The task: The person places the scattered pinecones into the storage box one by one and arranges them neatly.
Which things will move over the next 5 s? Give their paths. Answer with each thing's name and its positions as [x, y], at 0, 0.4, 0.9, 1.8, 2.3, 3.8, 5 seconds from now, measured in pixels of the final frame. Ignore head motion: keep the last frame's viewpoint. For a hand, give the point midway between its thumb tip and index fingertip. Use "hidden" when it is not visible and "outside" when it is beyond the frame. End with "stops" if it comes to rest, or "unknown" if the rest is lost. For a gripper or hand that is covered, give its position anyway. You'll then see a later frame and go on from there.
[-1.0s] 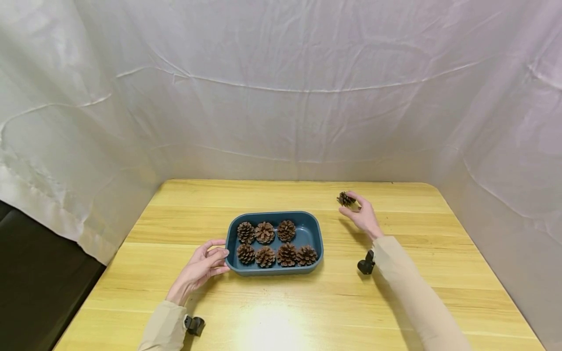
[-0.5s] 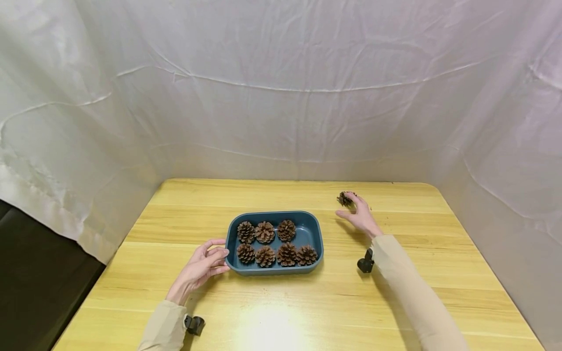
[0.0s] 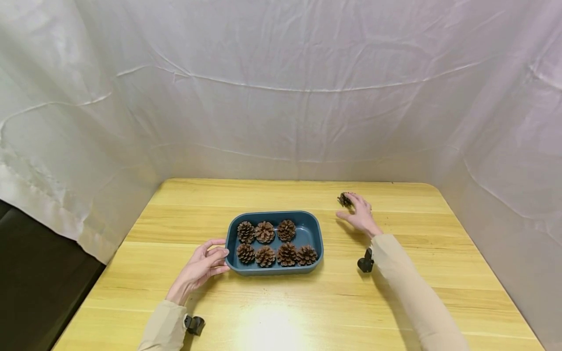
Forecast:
small brown pinecone: [345, 200] [346, 201] [345, 202] [345, 207] [343, 209] [339, 205] [333, 211]

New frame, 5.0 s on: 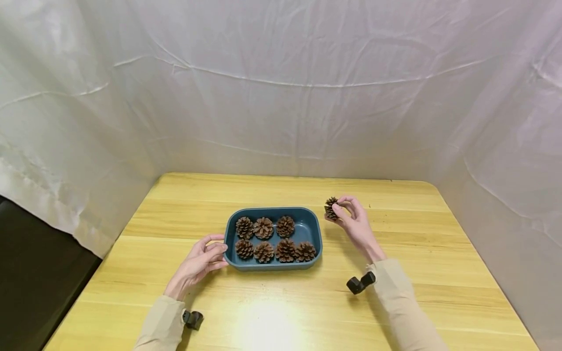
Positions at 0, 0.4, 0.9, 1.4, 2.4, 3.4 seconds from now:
small brown pinecone: [333, 209] [331, 208] [322, 210] [317, 214] [308, 218] [304, 232]
right hand: [337, 205] [333, 201] [325, 205] [319, 211] [310, 215] [310, 216]

